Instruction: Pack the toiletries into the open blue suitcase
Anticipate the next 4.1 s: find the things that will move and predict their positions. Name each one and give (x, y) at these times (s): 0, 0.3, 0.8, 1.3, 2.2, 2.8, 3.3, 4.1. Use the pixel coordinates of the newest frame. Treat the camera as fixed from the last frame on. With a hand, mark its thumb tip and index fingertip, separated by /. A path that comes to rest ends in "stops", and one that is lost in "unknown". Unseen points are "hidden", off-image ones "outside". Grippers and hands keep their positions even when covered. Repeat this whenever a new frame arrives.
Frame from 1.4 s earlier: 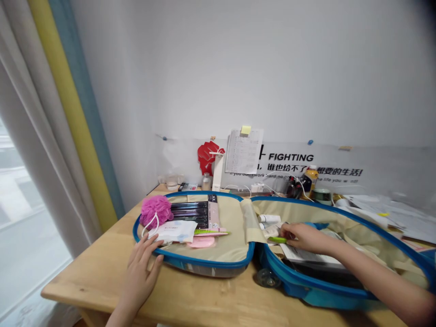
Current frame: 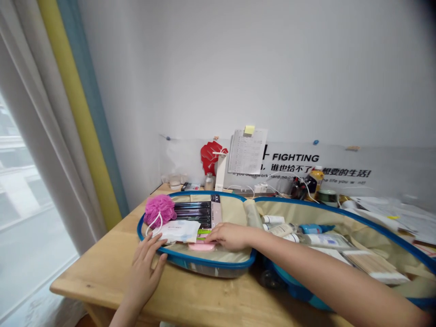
green toothbrush: (205, 235) (216, 234) (216, 234) (216, 234) hidden hidden hidden hidden
cream-colored tube: (281, 230) (281, 230) (275, 233) (281, 225) (208, 232) (212, 232) stops
small clear bottle: hidden hidden hidden hidden hidden (275, 228) (273, 227) (220, 223)
right hand: (216, 242)/(203, 244) (256, 208)/(247, 206) (289, 236)/(275, 227) (291, 230)/(286, 224) (214, 240)/(211, 231) (276, 220)/(277, 218) (274, 231)/(275, 226) (226, 226)/(229, 220)

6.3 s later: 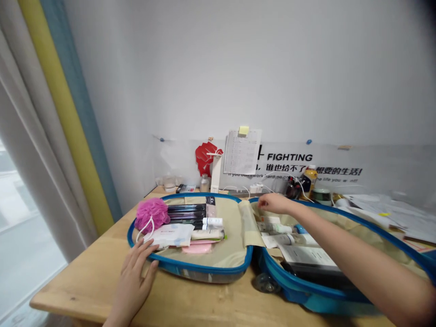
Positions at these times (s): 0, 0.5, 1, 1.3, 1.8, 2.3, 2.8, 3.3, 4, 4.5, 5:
white squeeze tube: (275, 240) (275, 240) (275, 240) (275, 240) (227, 205) (218, 215) stops
peach and white tube: (272, 219) (272, 219) (272, 219) (272, 219) (272, 219) (272, 219) (272, 219) (274, 208) (215, 207) stops
white bottle with pale green label: (278, 228) (278, 228) (278, 228) (278, 228) (278, 228) (278, 228) (278, 228) (278, 228) (278, 228) (278, 228) (269, 225)
right hand: (256, 209)/(257, 206) (275, 231)/(276, 228) (281, 237)/(282, 235) (281, 241)/(284, 241) (233, 208)/(235, 205) (233, 201)/(234, 197) (276, 220)/(275, 217) (273, 208)/(274, 206) (217, 205)/(218, 201) (265, 221)/(265, 218) (266, 226)/(267, 222)

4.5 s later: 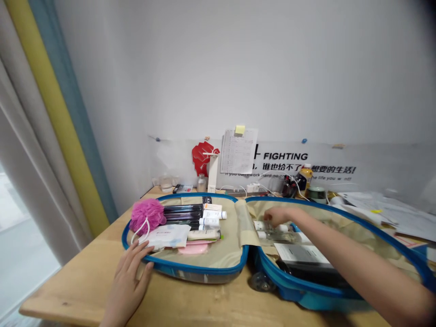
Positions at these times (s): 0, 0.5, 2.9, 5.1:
white bottle with pale green label: (264, 226) (264, 225) (175, 226) (175, 226)
clear bottle with white cap: (276, 236) (276, 236) hidden (178, 216)

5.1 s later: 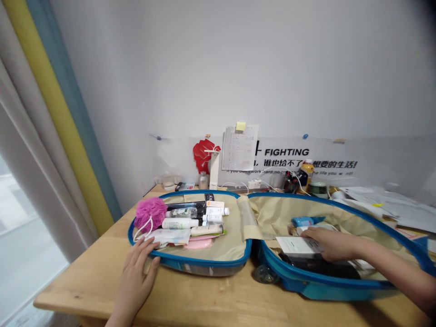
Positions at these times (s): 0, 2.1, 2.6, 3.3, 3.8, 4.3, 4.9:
flat white printed box: (298, 245) (178, 198) stops
long black bottle: (322, 267) (313, 263) (276, 210) (171, 225) stops
white bottle with blue label: hidden (318, 233) (318, 233) (318, 233) (318, 233) (318, 233) (309, 232)
left hand: (156, 257)/(158, 244) (156, 255)/(158, 244) (156, 255)/(158, 243) (156, 254)/(144, 234) (157, 256)/(157, 240) stops
right hand: (330, 254)/(301, 240) (338, 275)/(319, 260) (289, 225)/(275, 206) (182, 234)/(182, 217) (196, 216)/(192, 203) (293, 225)/(294, 223) (302, 232)/(302, 229)

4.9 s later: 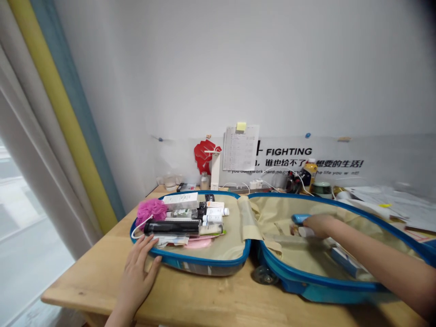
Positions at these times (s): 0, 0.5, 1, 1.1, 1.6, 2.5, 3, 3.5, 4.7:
white bottle with blue label: (310, 233) (299, 213) (184, 202) (174, 209) (178, 218) stops
small blue bottle: (301, 219) (301, 219) (301, 219) (301, 219) (301, 219) (302, 221) (196, 200) (171, 207) (178, 209)
small brown tube: (294, 231) (294, 231) (294, 231) (294, 231) (294, 231) (294, 231) (294, 231) (294, 231) (285, 227)
right hand: (304, 232)/(304, 229) (292, 213)/(293, 211) (184, 207)/(186, 202) (172, 214)/(175, 209) (197, 193)/(197, 190) (299, 217)/(305, 219) (202, 202)/(204, 197) (174, 209)/(176, 203) (274, 220)/(276, 219)

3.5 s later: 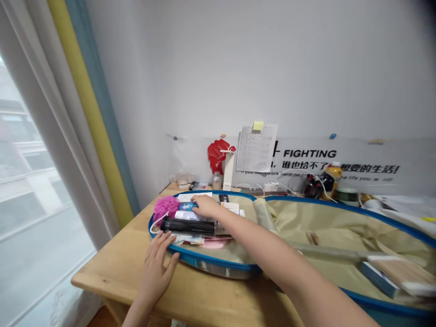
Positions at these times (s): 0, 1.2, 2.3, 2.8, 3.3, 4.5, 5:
small brown tube: (313, 239) (308, 235) (217, 208) (217, 208) (217, 208) hidden hidden
pack of cotton swabs: (405, 273) hidden hidden (402, 272) (362, 239) (228, 212) (228, 212)
blue and white box: (381, 279) (381, 279) (381, 279) (381, 279) (381, 279) (381, 279) (391, 281)
right hand: (190, 208)/(191, 202) (294, 227)/(295, 225) (263, 196)/(266, 196) (410, 288)/(374, 257) (359, 250)/(343, 231) (325, 219)/(319, 214) (371, 266)/(370, 259)

